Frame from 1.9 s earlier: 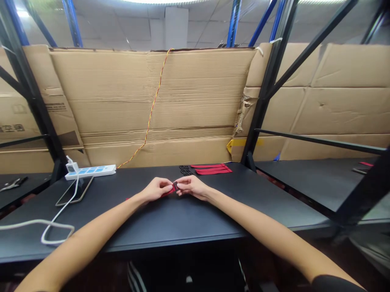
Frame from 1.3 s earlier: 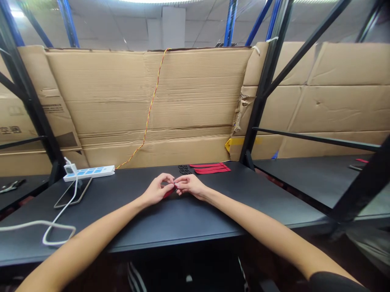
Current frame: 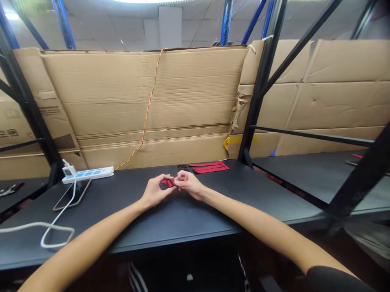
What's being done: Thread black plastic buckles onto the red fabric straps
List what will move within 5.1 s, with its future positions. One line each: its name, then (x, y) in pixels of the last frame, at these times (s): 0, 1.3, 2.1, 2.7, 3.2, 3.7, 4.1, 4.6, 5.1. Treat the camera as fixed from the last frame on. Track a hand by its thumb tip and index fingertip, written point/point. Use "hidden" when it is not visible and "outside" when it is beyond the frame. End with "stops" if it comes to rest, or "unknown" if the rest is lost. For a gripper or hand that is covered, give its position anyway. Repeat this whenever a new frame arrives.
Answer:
red fabric strap: (168, 182) (173, 194) (170, 199) (173, 181) (172, 182) (172, 184) (167, 187) (173, 187) (176, 186)
black plastic slider buckle: (174, 182) (182, 192) hidden hidden hidden hidden hidden (185, 186) (181, 183)
black plastic ring buckle: hidden (180, 179) (166, 185) (166, 181) (167, 182) (167, 183) (168, 186) (168, 190) hidden
left hand: (175, 188)/(174, 181) (173, 192)/(175, 192) (168, 189)/(168, 182) (169, 186)/(166, 185) (172, 186)/(167, 186) (172, 186)/(166, 187) (172, 187)/(166, 192) (162, 173)/(157, 180) (174, 186)/(173, 187)
right hand: (175, 184)/(180, 180) (186, 180)/(182, 180) (176, 197)/(173, 194) (175, 182)/(176, 184) (176, 184)/(175, 186) (176, 185)/(175, 189) (173, 190)/(171, 191) (184, 192)/(183, 186) (176, 189)/(173, 182)

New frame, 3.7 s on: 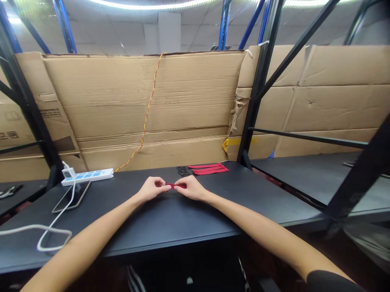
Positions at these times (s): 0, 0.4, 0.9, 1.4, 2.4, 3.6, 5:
red fabric strap: (172, 186) (166, 189) (173, 188) (174, 188) (169, 190) (171, 185) (156, 180)
black plastic slider buckle: hidden hidden (185, 188) (181, 184) hidden (173, 186) (151, 180)
black plastic ring buckle: (167, 185) (167, 188) (167, 192) hidden hidden hidden (147, 182)
left hand: (171, 188)/(166, 189) (172, 189)/(165, 194) (162, 175)/(156, 182) (173, 187)/(173, 189) (175, 189)/(175, 194) (174, 185)/(170, 183) (155, 184)/(154, 180)
right hand: (176, 187)/(174, 191) (172, 191)/(171, 193) (184, 194)/(182, 188) (176, 191)/(173, 184) (176, 195)/(175, 193) (175, 186)/(172, 184) (203, 175)/(200, 174)

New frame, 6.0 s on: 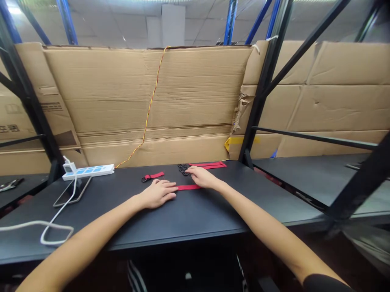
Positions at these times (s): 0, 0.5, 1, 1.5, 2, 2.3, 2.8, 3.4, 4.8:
red fabric strap: (185, 187) (159, 192) (170, 189) (172, 190) (175, 187) (170, 191) (173, 182) (172, 187) (179, 191)
black plastic slider buckle: hidden (187, 182) (178, 187) (178, 187) (178, 187) (177, 186) (175, 186) (176, 186) hidden
left hand: (174, 196)/(178, 191) (176, 198)/(173, 197) (171, 191)/(172, 193) (175, 190)/(174, 193) (178, 189)/(177, 186) (175, 184)/(175, 185) (174, 185)/(174, 187) (179, 195)/(177, 184) (172, 191)/(173, 192)
right hand: (193, 176)/(184, 174) (190, 183)/(190, 184) (180, 190)/(178, 188) (180, 188)/(178, 186) (179, 189)/(178, 188) (177, 187)/(178, 188) (177, 187)/(173, 188) (177, 189)/(177, 187) (186, 179)/(186, 175)

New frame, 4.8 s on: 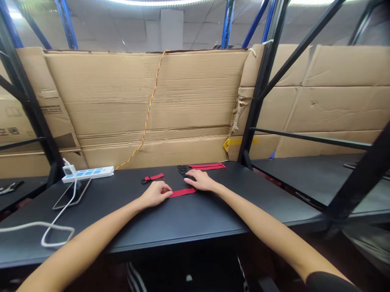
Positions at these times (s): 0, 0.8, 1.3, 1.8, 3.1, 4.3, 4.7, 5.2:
red fabric strap: (179, 192) (178, 195) (184, 187) (182, 191) (186, 189) (177, 186) (174, 184) (173, 186)
black plastic slider buckle: hidden (197, 183) (210, 186) hidden hidden (179, 184) (176, 181) (174, 186)
black plastic ring buckle: (187, 176) (168, 190) (168, 183) (173, 191) (172, 184) (171, 194) (169, 193) hidden
left hand: (172, 193)/(173, 193) (168, 192)/(171, 190) (169, 185)/(171, 182) (175, 193)/(173, 184) (171, 180)/(174, 179) (176, 186)/(175, 186) (174, 183)/(171, 184) (174, 183)/(169, 182)
right hand: (186, 180)/(185, 176) (175, 200)/(173, 195) (178, 188)/(177, 190) (177, 190)/(178, 194) (180, 186)/(180, 188) (176, 195)/(173, 185) (179, 182)/(173, 181) (177, 185)/(175, 187)

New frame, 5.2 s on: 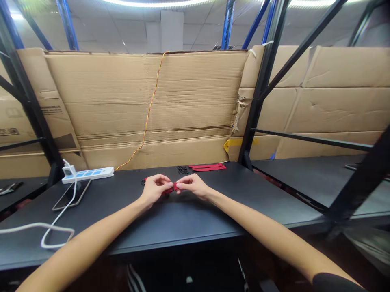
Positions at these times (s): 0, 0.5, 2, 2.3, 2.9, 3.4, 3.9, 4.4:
red fabric strap: (174, 187) (171, 190) (154, 182) stops
red fabric strap: (208, 168) (208, 168) (171, 198) (171, 191) (155, 197) (170, 196) (169, 194) (173, 189)
black plastic slider buckle: (175, 187) (177, 188) (152, 181) (152, 181) (152, 181) hidden hidden hidden
black plastic slider buckle: hidden hidden (185, 175) (184, 179) (178, 187) (176, 190) (175, 187) (174, 186)
left hand: (174, 184)/(170, 183) (179, 194)/(179, 186) (178, 196)/(173, 202) (173, 196)/(176, 198) (170, 196)/(171, 194) (176, 192)/(174, 192) (176, 188)/(174, 188) (175, 186)/(173, 188)
right hand: (178, 186)/(175, 188) (179, 188)/(177, 188) (187, 178)/(184, 175) (186, 180)/(183, 178) (180, 189)/(176, 188) (178, 193)/(176, 192) (177, 189)/(174, 187) (176, 188)/(172, 186)

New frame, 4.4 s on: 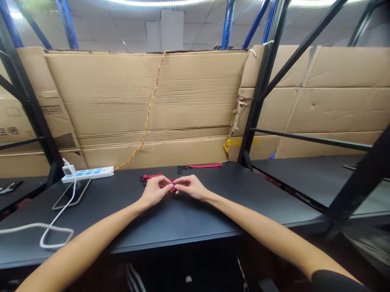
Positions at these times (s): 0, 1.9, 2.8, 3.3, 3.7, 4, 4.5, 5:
red fabric strap: (172, 189) (180, 193) (187, 193) (183, 191) (180, 191) (179, 191) (174, 192) (174, 186)
black plastic slider buckle: (174, 186) hidden (208, 186) hidden hidden hidden (186, 191) (181, 180)
black plastic ring buckle: (180, 172) hidden (167, 187) (171, 191) (171, 190) (171, 190) (168, 195) (167, 195)
left hand: (175, 186)/(173, 187) (173, 192)/(176, 189) (168, 188)/(168, 186) (172, 190)/(174, 185) (173, 189)/(172, 183) (174, 191)/(174, 188) (159, 177)/(159, 178) unknown

